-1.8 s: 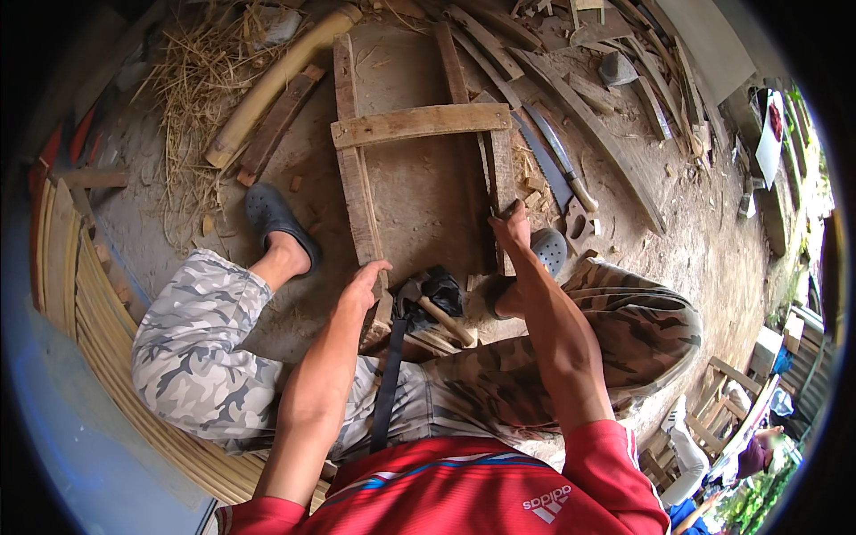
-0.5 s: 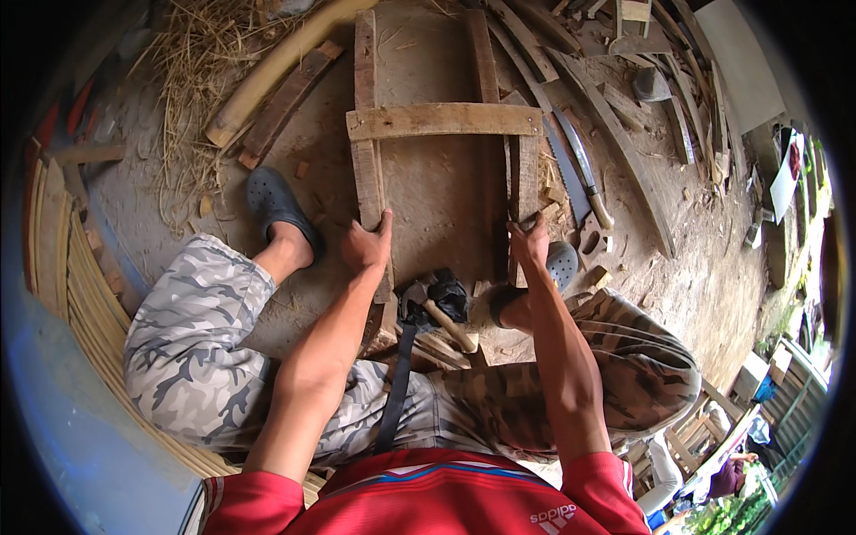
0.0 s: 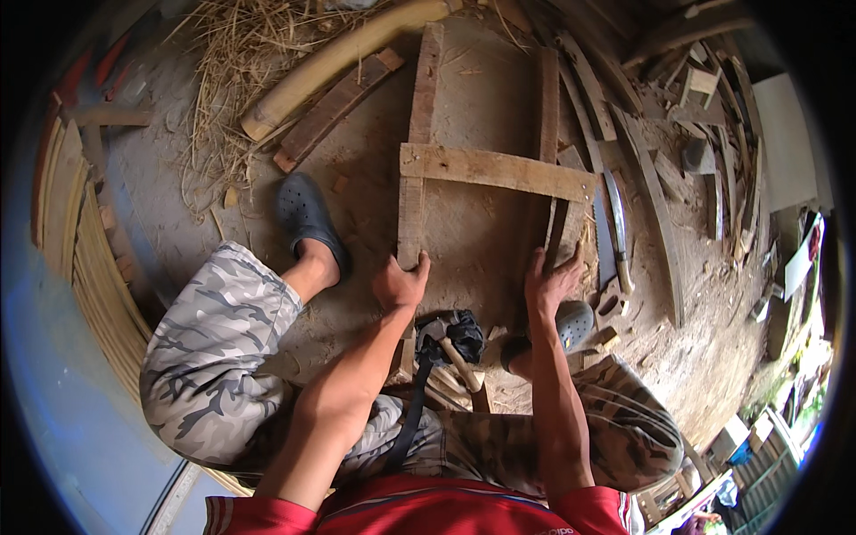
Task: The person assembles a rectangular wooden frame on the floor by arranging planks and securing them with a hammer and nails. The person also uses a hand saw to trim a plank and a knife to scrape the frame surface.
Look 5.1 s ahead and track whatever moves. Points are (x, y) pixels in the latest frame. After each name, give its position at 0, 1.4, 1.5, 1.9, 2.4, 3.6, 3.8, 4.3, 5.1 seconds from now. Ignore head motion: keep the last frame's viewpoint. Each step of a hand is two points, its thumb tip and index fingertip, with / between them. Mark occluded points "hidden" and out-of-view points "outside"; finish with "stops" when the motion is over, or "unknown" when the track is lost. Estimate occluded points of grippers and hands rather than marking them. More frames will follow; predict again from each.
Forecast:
wooden frame: (495, 170) (486, 185) (491, 187) (491, 189) (485, 200) (479, 195) (492, 196) (497, 203) (495, 165)
long knife with wooden handle: (618, 230) (618, 226) (625, 221) (516, 152) (460, 146) (435, 146) (507, 139) (508, 151) (462, 265)
left hand: (424, 253)/(400, 260) (417, 265)/(383, 264) (421, 267)/(387, 266) (429, 271)/(396, 261) (430, 274)/(405, 272) (422, 274)/(400, 282) (422, 272)/(400, 278) (423, 273)/(402, 280) (423, 250)/(395, 258)
right hand: (547, 251)/(585, 245) (617, 275)/(626, 271) (625, 270)/(634, 270) (577, 195)/(583, 178) (516, 160)/(505, 137) (501, 150)/(490, 147) (573, 163)/(565, 154) (524, 227)/(541, 228) (470, 314)/(483, 318)

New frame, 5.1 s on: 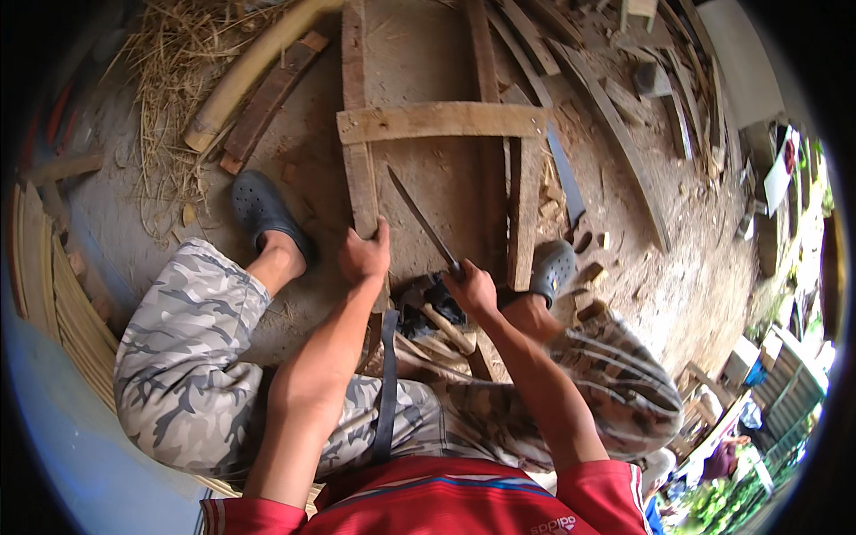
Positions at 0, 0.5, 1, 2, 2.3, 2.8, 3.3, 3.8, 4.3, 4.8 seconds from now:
wooden frame: (441, 120) (436, 113) (445, 118) (447, 118) (449, 118) (452, 121) (448, 124) (451, 129) (477, 137) (487, 138)
left hand: (385, 218)/(359, 233) (380, 209)/(348, 219) (386, 213)/(359, 225) (393, 207)/(363, 217) (377, 208)/(366, 218) (379, 211)/(375, 220) (370, 186)/(363, 210) (382, 174)/(360, 197) (405, 191)/(374, 207) (400, 198)/(374, 216)
right hand: (447, 275)/(461, 276) (417, 278)/(419, 273) (387, 278)/(386, 282) (444, 226)/(442, 231) (395, 215)/(394, 211) (391, 209)/(396, 209) (380, 214)/(383, 211) (391, 213)/(385, 213) (329, 112)/(332, 109) (315, 134)/(317, 131)

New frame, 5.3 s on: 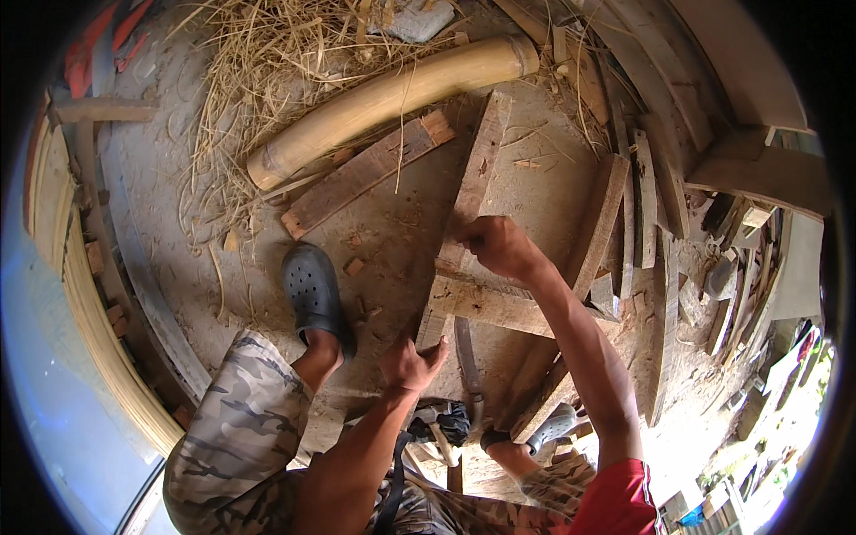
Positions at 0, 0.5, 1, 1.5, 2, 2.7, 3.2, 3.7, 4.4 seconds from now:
left hand: (444, 343)/(420, 324) (443, 343)/(417, 337) (438, 344)/(414, 333) (438, 343)/(415, 328) (437, 343)/(415, 322) (439, 344)/(414, 329) (438, 342)/(414, 338) (440, 343)/(416, 335) (442, 342)/(412, 347)
right hand: (469, 240)/(459, 237) (455, 255)/(446, 252) (448, 251)/(447, 242) (444, 247)/(451, 249) (478, 260)/(472, 254) (455, 254)/(449, 252) (460, 258)/(469, 257) (477, 258)/(482, 257) (445, 253)/(451, 250)

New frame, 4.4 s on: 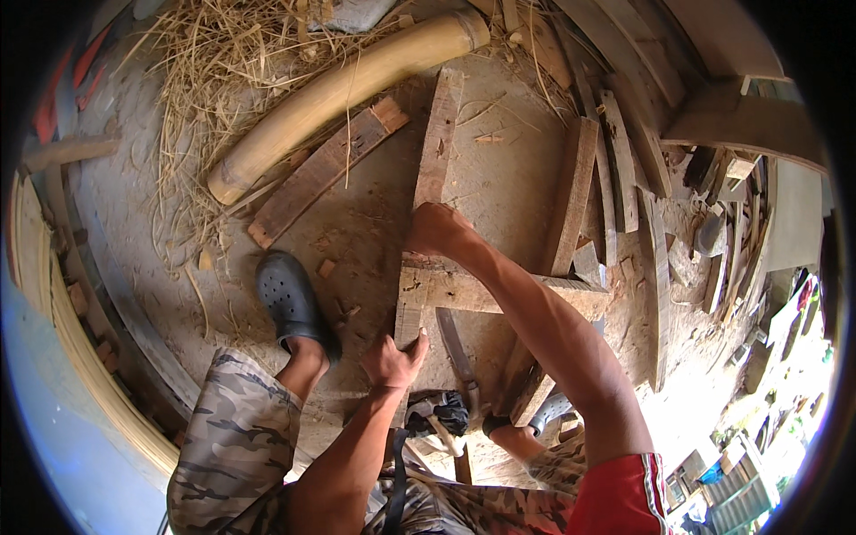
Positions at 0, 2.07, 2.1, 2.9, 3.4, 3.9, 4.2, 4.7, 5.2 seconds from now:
right hand: (417, 241)/(424, 237) (409, 245)/(413, 237) (413, 244)/(417, 235) (416, 243)/(413, 233) (412, 243)/(415, 231) (479, 243)/(480, 237) (491, 233)/(491, 228) (428, 242)/(425, 237) (409, 235)/(426, 235)

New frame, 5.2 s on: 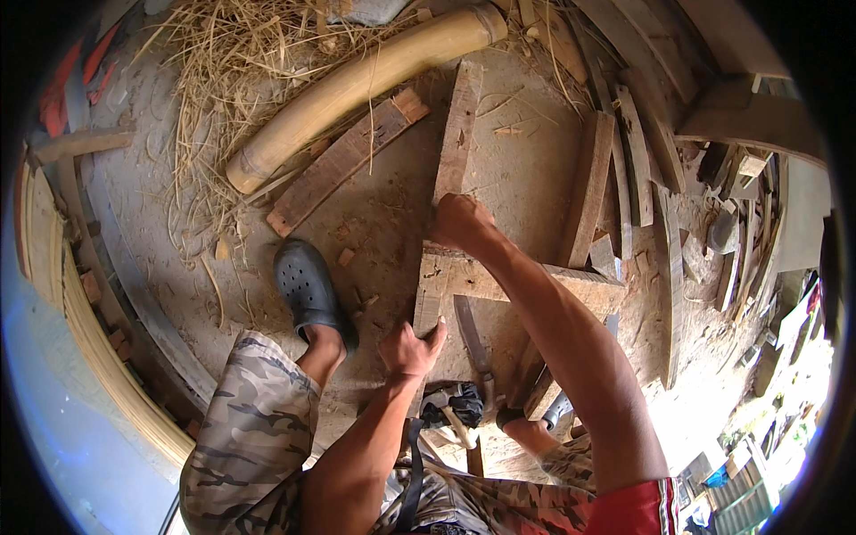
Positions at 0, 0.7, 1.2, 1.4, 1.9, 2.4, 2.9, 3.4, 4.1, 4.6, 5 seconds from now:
wooden frame: (498, 281) (518, 282) (496, 282) (491, 282) (512, 280) (514, 253) (523, 229) (515, 190) (514, 229) (498, 234) (501, 238)
left hand: (443, 322)/(415, 325) (442, 320)/(415, 327) (443, 320)/(416, 323) (441, 322)/(416, 324) (435, 317)/(408, 323) (438, 301)/(399, 295) (438, 280)/(403, 260) (385, 258)/(353, 241) (416, 282)/(383, 259) (404, 282)/(368, 256) (408, 299)/(370, 277)
right hand: (431, 224)/(448, 225) (478, 224)/(483, 216) (438, 230)/(439, 224) (437, 229)/(438, 223) (613, 220)/(611, 231) (587, 346)/(587, 336) (547, 337)/(571, 331) (563, 333)/(587, 327) (539, 349)/(565, 336) (529, 353)/(546, 340) (526, 369)/(523, 371)

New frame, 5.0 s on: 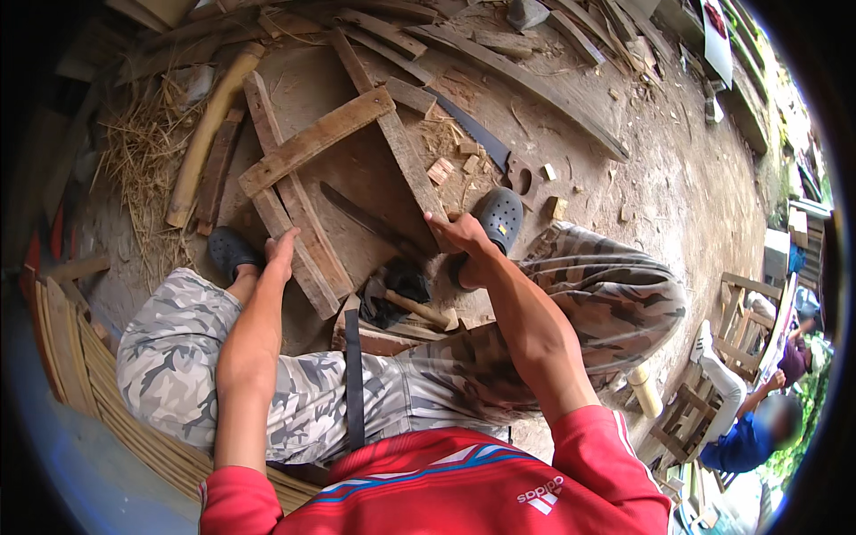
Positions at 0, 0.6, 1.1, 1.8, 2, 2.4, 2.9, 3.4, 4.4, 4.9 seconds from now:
wooden frame: (318, 139) (319, 139) (321, 141) (318, 138) (316, 141) (315, 140) (308, 145) (309, 146) stops
left hand: (300, 228)/(279, 239) (301, 227)/(275, 236) (303, 225)/(279, 237) (297, 226)/(267, 241) (295, 229)/(267, 242) (292, 232)/(263, 242) (279, 240)/(260, 246) (278, 246)/(261, 251) (278, 246)/(269, 246) (283, 243)/(270, 249)
right hand: (427, 217)/(446, 233) (432, 218)/(457, 242) (435, 220)/(454, 241) (442, 217)/(444, 234) (440, 218)/(443, 242) (436, 222)/(442, 241) (435, 226)/(434, 235) (437, 228)/(433, 238) (416, 250)/(439, 232) (434, 227)/(438, 253)

